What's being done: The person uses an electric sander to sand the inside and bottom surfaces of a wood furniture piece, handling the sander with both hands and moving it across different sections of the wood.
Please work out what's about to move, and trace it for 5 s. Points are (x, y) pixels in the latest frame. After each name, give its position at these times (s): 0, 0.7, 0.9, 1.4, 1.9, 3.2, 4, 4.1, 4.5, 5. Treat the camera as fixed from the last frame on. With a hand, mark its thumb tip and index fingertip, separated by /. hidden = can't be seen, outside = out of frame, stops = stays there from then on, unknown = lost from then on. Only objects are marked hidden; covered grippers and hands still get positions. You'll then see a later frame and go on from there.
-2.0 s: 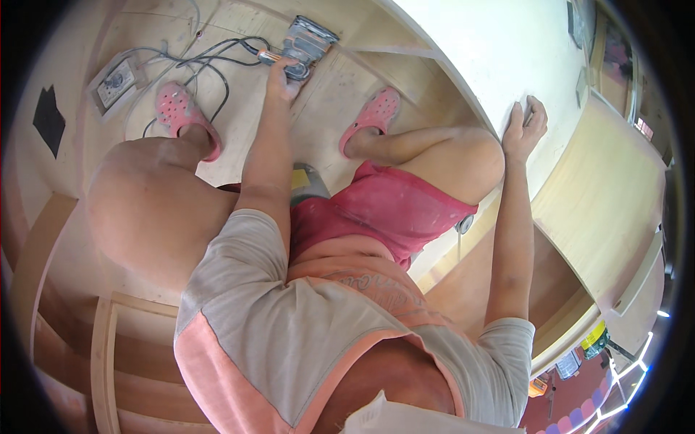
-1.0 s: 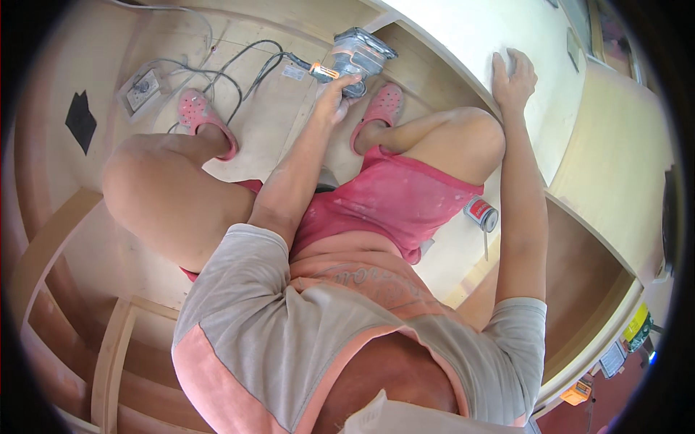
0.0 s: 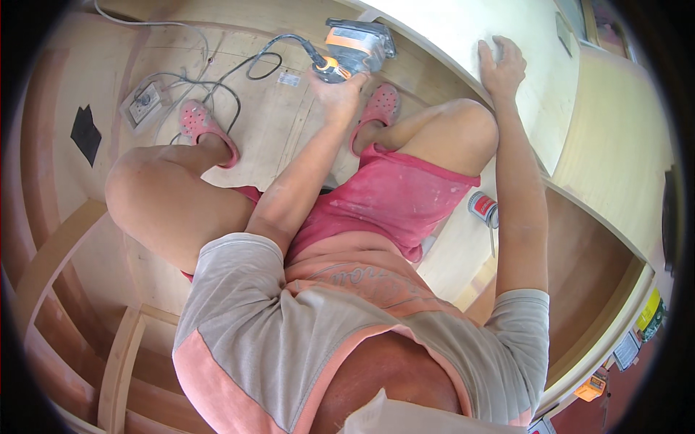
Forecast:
gray and orange electric sander: (354, 49) (360, 45) (356, 39) (341, 36) (297, 69) (252, 29) (271, 28) (270, 26) (277, 30) (266, 22)
left hand: (366, 74)/(321, 61) (367, 64)/(333, 53) (357, 57)/(336, 49) (343, 55)/(336, 50) (297, 78)/(296, 74) (258, 33)/(233, 35) (276, 23)/(251, 8) (278, 22)/(255, 9) (291, 27)/(269, 15) (278, 21)/(255, 20)
right hand: (479, 45)/(494, 38) (480, 43)/(496, 38) (479, 44)/(495, 37) (478, 43)/(493, 36) (483, 48)/(498, 40) (501, 63)/(512, 55) (483, 49)/(498, 41) stops

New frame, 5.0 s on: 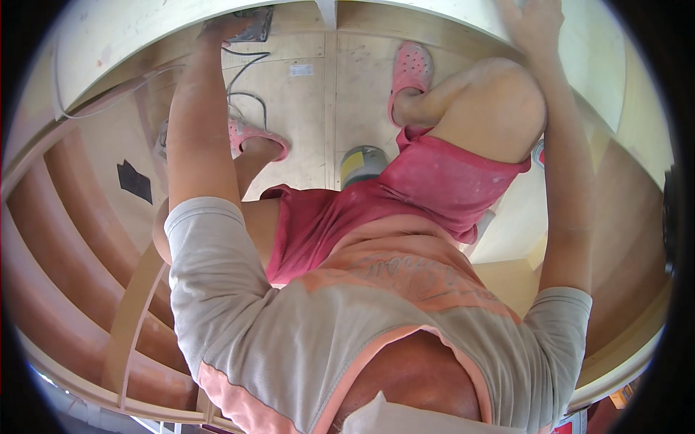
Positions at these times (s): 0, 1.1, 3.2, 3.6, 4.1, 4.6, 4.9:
gray and orange electric sander: (250, 24) (240, 36) (279, 27) (228, 38) (264, 23) (286, 78) (279, 85)
left hand: (259, 20)/(238, 26) (235, 46)/(226, 20) (288, 12)/(267, 10) (233, 30)/(206, 35) (270, 14)/(251, 12) (278, 73)/(265, 80) (257, 103)/(272, 94)

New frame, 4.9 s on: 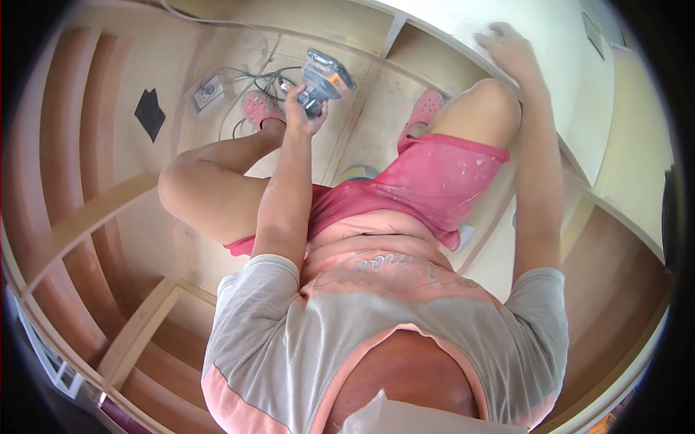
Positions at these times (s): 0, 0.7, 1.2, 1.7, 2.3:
gray and orange electric sander: (321, 80) (336, 61) (332, 64) (335, 64) (329, 56)
left hand: (299, 85)/(312, 87) (310, 75)/(339, 61) (308, 77)/(340, 63) (308, 79)/(341, 65) (316, 81)/(342, 64)
right hand: (476, 34)/(488, 25) (349, 99)/(369, 74) (342, 102)/(357, 80) (344, 103)/(357, 82) (350, 99)/(351, 73)

